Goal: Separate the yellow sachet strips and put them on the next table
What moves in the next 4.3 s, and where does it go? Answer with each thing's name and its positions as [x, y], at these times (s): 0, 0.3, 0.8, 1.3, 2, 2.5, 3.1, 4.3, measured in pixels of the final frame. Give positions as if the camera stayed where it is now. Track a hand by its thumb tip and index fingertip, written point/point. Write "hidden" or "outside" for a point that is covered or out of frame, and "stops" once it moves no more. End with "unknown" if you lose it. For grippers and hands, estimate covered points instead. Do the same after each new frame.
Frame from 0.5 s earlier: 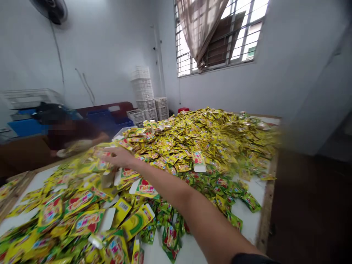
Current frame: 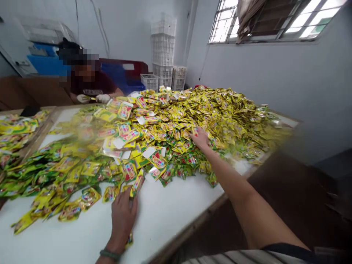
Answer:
yellow printed carton: [137, 183] [131, 191] [77, 263] outside [136, 244] [139, 236] [99, 262] outside
small yellow sachet: [130, 239] [130, 239] [130, 239] [121, 230] [149, 214] hidden hidden hidden
yellow printed carton: [194, 133] [150, 136] hidden hidden hidden hidden hidden hidden
left hand: [135, 196]/[133, 186] [127, 198]/[121, 192] [75, 262]/[69, 256] outside/[88, 261] [130, 243]/[131, 230] [133, 234]/[133, 226] [94, 262]/[96, 252] outside/[103, 251]
right hand: [191, 134]/[197, 127] [146, 140]/[149, 129] [139, 217]/[137, 223] [123, 227]/[129, 224] [146, 220]/[152, 220] [192, 179]/[186, 174] [155, 215]/[151, 211] unknown

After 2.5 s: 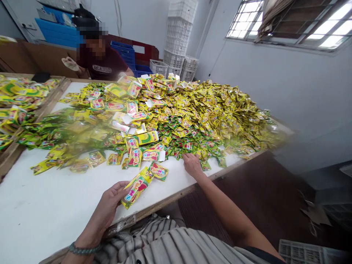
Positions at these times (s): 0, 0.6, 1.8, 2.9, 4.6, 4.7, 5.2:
yellow printed carton: [137, 188] [105, 198] [107, 202] [111, 205] [103, 211] [103, 211] [96, 211]
small green sachet: hidden [144, 187] hidden [123, 186] hidden hidden hidden
left hand: [132, 187]/[132, 184] [101, 198]/[101, 195] [104, 203]/[106, 195] [114, 199]/[116, 190] [105, 200]/[109, 193] [105, 200]/[109, 193] [100, 201]/[106, 193]
right hand: [186, 160]/[181, 156] [150, 182]/[147, 178] unknown

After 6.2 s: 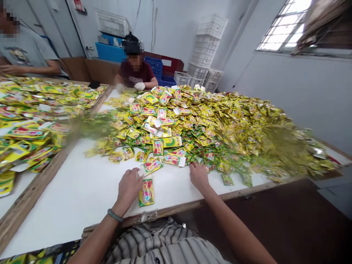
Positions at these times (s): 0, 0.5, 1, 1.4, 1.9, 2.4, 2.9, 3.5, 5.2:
yellow printed carton: [146, 192] [146, 192] [146, 192] [146, 192] [146, 192] [146, 192] [146, 192] [151, 191] [156, 195]
small yellow sachet: [141, 156] [142, 155] [145, 167] [145, 180] [147, 181] [150, 179] [152, 178] [160, 180] [157, 183]
small green sachet: hidden [188, 170] [161, 174] [156, 180] [160, 180] [158, 179] [154, 180] [161, 180] hidden
left hand: [141, 173]/[138, 169] [143, 154]/[137, 153] [148, 169]/[144, 163] [154, 182]/[151, 174] [155, 182]/[150, 178] [154, 175]/[150, 176] [152, 178]/[148, 176] [152, 191]/[141, 186] [164, 192]/[162, 186]
right hand: [193, 169]/[191, 165] [189, 173]/[185, 166] [165, 175]/[165, 170] [157, 178]/[158, 170] [158, 181]/[160, 175] [152, 179]/[156, 178] [151, 178]/[152, 174] [164, 181]/[160, 177] [161, 179]/[154, 176]

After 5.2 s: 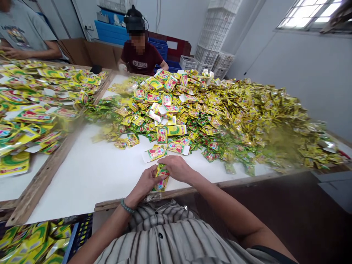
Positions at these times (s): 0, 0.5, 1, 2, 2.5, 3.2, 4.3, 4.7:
small green sachet: hidden hidden hidden [176, 163] [167, 174] stops
small yellow sachet: hidden hidden hidden [187, 167] [181, 166] [171, 163] [167, 163] [164, 163]
left hand: [168, 176]/[166, 172] [163, 178]/[161, 174] [115, 138]/[103, 134] [175, 165]/[172, 158] [164, 163]/[163, 165] [172, 169]/[167, 164] [163, 164]/[164, 164] [164, 168]/[163, 162]
right hand: [165, 165]/[158, 162] [157, 173]/[155, 157] [191, 138]/[190, 130] [184, 171]/[185, 162] [186, 175]/[181, 169] [170, 161]/[174, 163] [165, 160]/[168, 163] [162, 162]/[164, 160]

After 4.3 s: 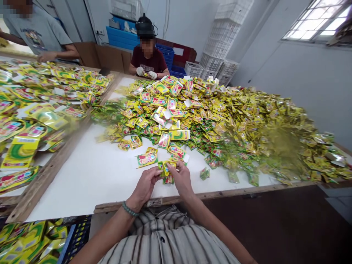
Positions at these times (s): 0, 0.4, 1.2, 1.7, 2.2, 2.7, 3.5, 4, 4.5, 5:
yellow printed carton: [147, 159] [147, 159] [142, 156] [148, 174] [154, 178] [159, 175] [159, 176] [154, 180] hidden hidden
yellow printed carton: [177, 151] [177, 151] [177, 151] [177, 151] [177, 151] [177, 151] [177, 151] [177, 151] [175, 152] [159, 172]
small yellow sachet: [170, 167] [167, 167] [166, 167] [172, 165] [171, 162] [165, 161] hidden hidden hidden hidden
left hand: [166, 169]/[167, 168] [167, 172]/[166, 166] [147, 158]/[137, 145] [154, 173]/[152, 170] [160, 173]/[153, 171] [164, 184]/[164, 174] [164, 181]/[161, 178] [164, 181]/[161, 178] [130, 152]/[117, 135] [157, 177]/[154, 165]
right hand: [168, 164]/[170, 168] [165, 166]/[167, 164] [160, 168]/[160, 168] [165, 166]/[166, 164] [165, 167]/[166, 166] [163, 163]/[161, 159] [162, 169]/[160, 170] [157, 173]/[155, 172] [172, 158]/[179, 147] [185, 148]/[186, 151]

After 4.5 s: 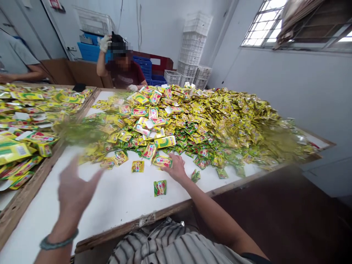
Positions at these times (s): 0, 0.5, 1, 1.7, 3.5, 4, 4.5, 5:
yellow printed carton: [163, 160] [148, 185] [149, 188] [141, 183] [101, 201] [101, 201] [130, 197] [125, 206]
small green sachet: [195, 176] [195, 176] [195, 176] [180, 171] [149, 165] [149, 170] [158, 172] [153, 181]
small yellow sachet: [137, 166] [137, 166] [137, 166] [137, 166] [139, 166] [145, 175] [156, 174] [151, 181]
white paper strip: hidden [173, 153] [207, 195] hidden hidden hidden hidden hidden
left hand: [112, 171]/[95, 155] [147, 191]/[143, 179] [150, 187]/[145, 185] [142, 181]/[139, 181] [141, 166]/[138, 166] [141, 167]/[142, 169] [147, 191]/[143, 188] [148, 193]/[147, 189]
right hand: [161, 167]/[166, 154] [172, 154]/[174, 157] [215, 209]/[220, 213] [181, 174]/[181, 170] [146, 165]/[146, 163] [148, 171]/[151, 168] [158, 172]/[160, 167] [151, 184]/[151, 180]

